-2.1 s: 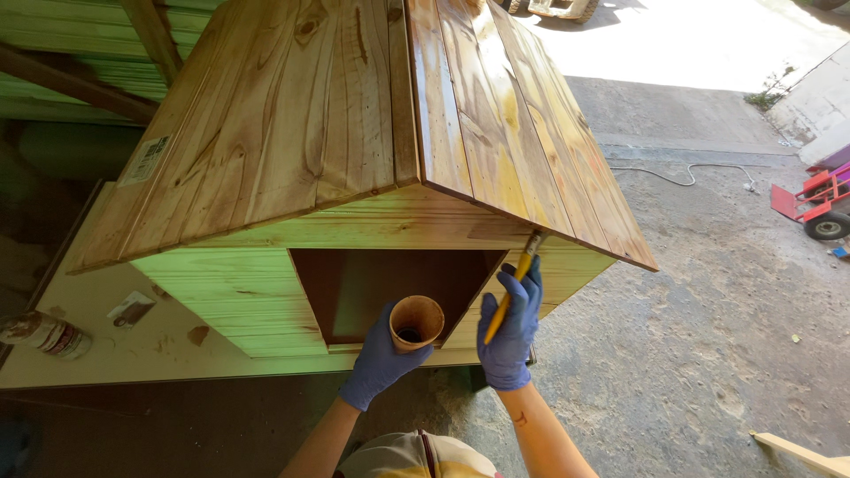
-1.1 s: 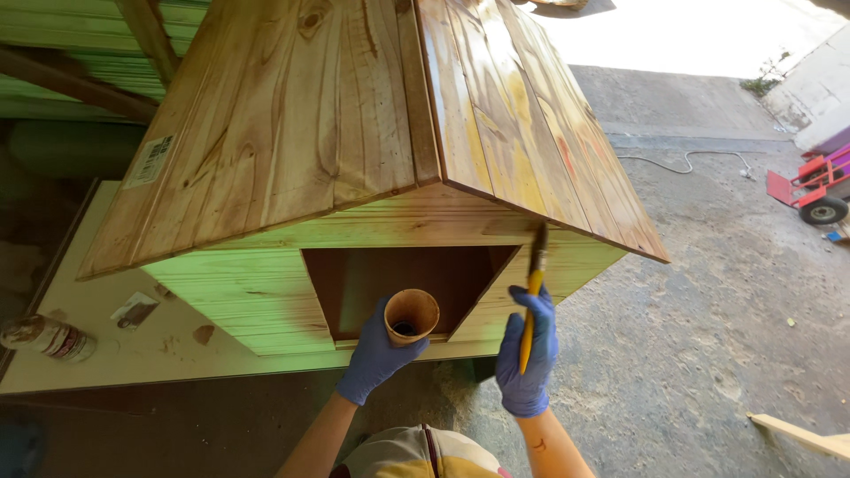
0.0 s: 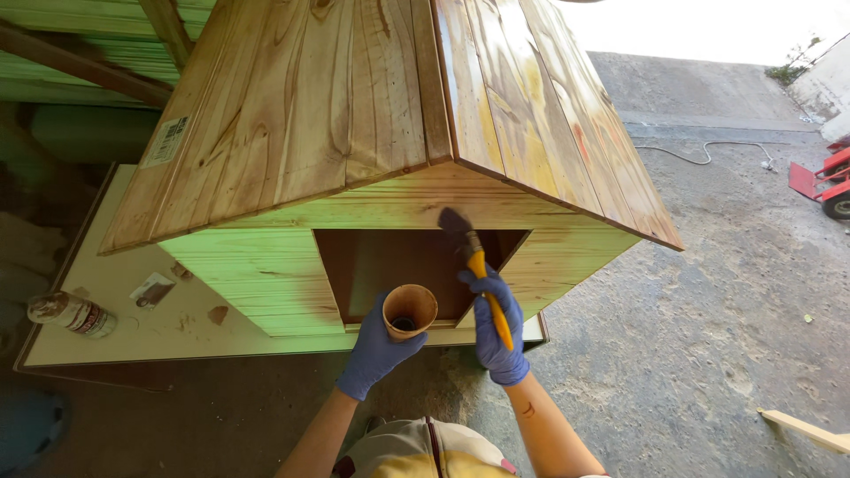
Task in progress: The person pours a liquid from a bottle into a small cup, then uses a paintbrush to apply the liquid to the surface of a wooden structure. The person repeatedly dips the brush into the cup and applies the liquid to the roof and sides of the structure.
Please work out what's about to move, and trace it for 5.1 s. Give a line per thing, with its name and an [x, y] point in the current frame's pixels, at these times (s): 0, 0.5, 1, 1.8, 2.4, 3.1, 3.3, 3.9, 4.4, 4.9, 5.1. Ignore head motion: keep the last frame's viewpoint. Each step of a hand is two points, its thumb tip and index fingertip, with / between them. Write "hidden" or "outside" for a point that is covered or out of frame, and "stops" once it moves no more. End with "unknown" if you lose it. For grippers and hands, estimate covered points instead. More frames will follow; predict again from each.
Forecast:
small paper cup: [409, 311] [427, 312] [442, 312] [434, 310] [444, 310] [438, 313] [434, 315] [408, 320] [361, 328] [331, 340] [342, 337]
yellow-handled paintbrush: [479, 272] [566, 271] [606, 286] [579, 277] [544, 267] [569, 268] [547, 268] [479, 271] [409, 274] [355, 286] [394, 278]
left hand: [426, 331]/[406, 299] [450, 343]/[430, 301] [462, 341]/[442, 298] [456, 342]/[435, 298] [464, 340]/[443, 299] [456, 341]/[439, 301] [455, 343]/[436, 303] [436, 346]/[410, 306] [365, 345]/[352, 310] [359, 359]/[330, 326] [374, 358]/[336, 323]
right hand: [479, 300]/[467, 292] [559, 288]/[554, 283] [591, 298]/[589, 288] [557, 292]/[555, 282] [531, 284]/[529, 275] [552, 277]/[551, 269] [530, 282]/[530, 275] [469, 293]/[463, 281] [400, 299]/[394, 288] [353, 317]/[348, 306] [391, 309]/[382, 298]

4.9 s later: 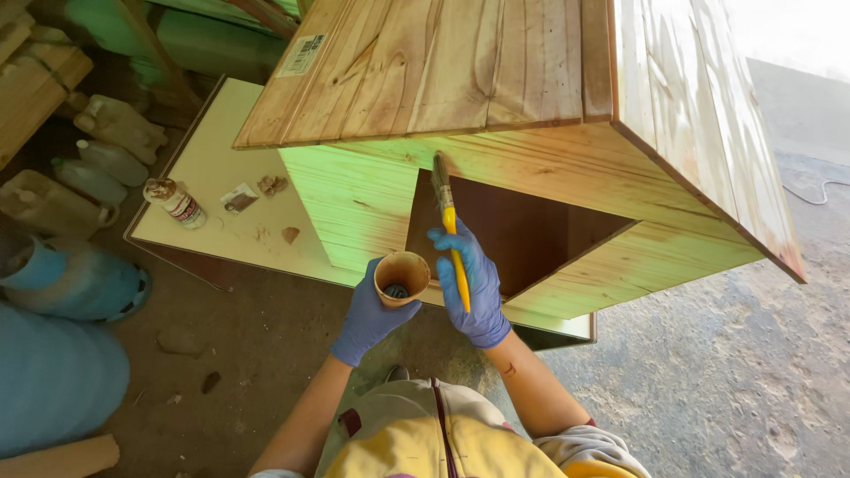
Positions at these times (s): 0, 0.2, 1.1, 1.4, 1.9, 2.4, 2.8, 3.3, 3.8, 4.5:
small paper cup: [401, 279] [410, 280] [414, 280] [382, 272] [353, 268] [388, 261] [408, 264] [419, 267] [415, 268] [436, 270]
yellow-handled paintbrush: [450, 230] [488, 231] [576, 236] [496, 227] [431, 225] [566, 246] [627, 262] [603, 255] [566, 274] [606, 277]
left hand: [423, 304]/[402, 266] [436, 306]/[407, 265] [438, 303]/[412, 269] [405, 297]/[379, 259] [371, 298]/[360, 266] [406, 294]/[394, 254] [427, 296]/[415, 254] [437, 302]/[428, 263] [434, 304]/[420, 259] [447, 309]/[439, 263]
right hand: [442, 259]/[439, 248] [480, 261]/[471, 249] [556, 254]/[557, 245] [481, 245]/[482, 239] [416, 253]/[414, 244] [550, 263]/[548, 257] [609, 273]/[610, 265] [585, 266]/[589, 261] [548, 280]/[546, 278] [598, 279]/[605, 290]

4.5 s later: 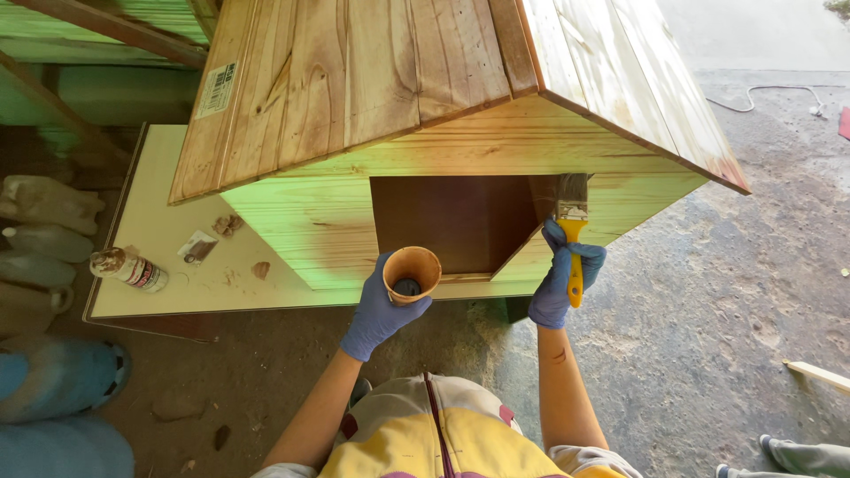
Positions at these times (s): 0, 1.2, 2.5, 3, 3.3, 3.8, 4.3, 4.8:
small paper cup: [412, 274] [397, 273] [384, 277] [354, 281] [348, 278] [369, 273] [366, 279] [331, 314]
yellow-handled paintbrush: [572, 239] [540, 237] [453, 241] [408, 240] [429, 242] [554, 232] [552, 251] [376, 307]
left hand: [433, 308]/[413, 266] [424, 305]/[398, 266] [414, 299]/[381, 266] [383, 299]/[352, 270] [376, 299]/[349, 267] [399, 300]/[371, 263] [401, 298]/[369, 264] [348, 329]/[319, 290]
right hand: [566, 243]/[574, 251] [534, 244]/[545, 251] [435, 259]/[457, 256] [383, 258]/[407, 255] [403, 257]/[424, 256] [550, 226]/[558, 234] [566, 259]/[564, 261] [374, 304]/[375, 299]

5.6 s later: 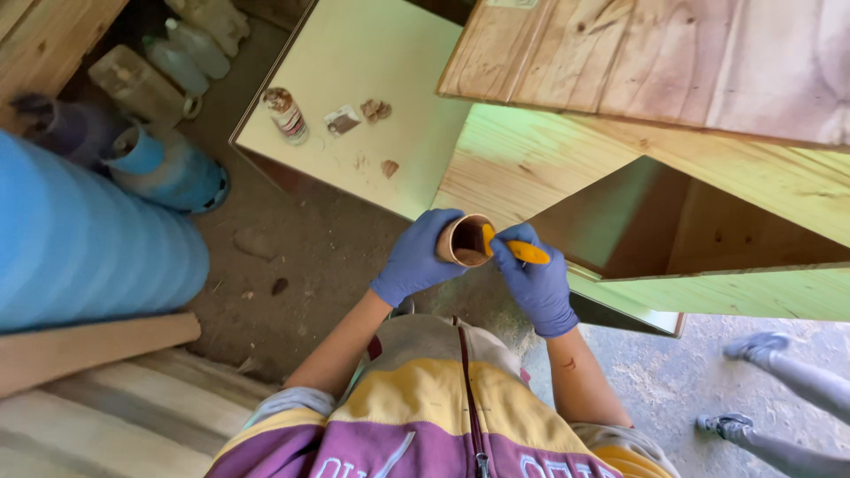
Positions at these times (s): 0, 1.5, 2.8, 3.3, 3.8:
small paper cup: [466, 240] [448, 199] [460, 207] [447, 208] [448, 209]
yellow-handled paintbrush: [502, 244] [590, 178] [655, 222] [520, 166] [620, 208]
left hand: [470, 269]/[468, 220] [462, 228]/[448, 183] [470, 240]/[461, 192] [459, 242]/[448, 194] [462, 243]/[449, 197]
right hand: [492, 242]/[498, 239] [591, 193]/[596, 186] [650, 239]/[659, 239] [526, 188]/[523, 174] [619, 230]/[622, 219]

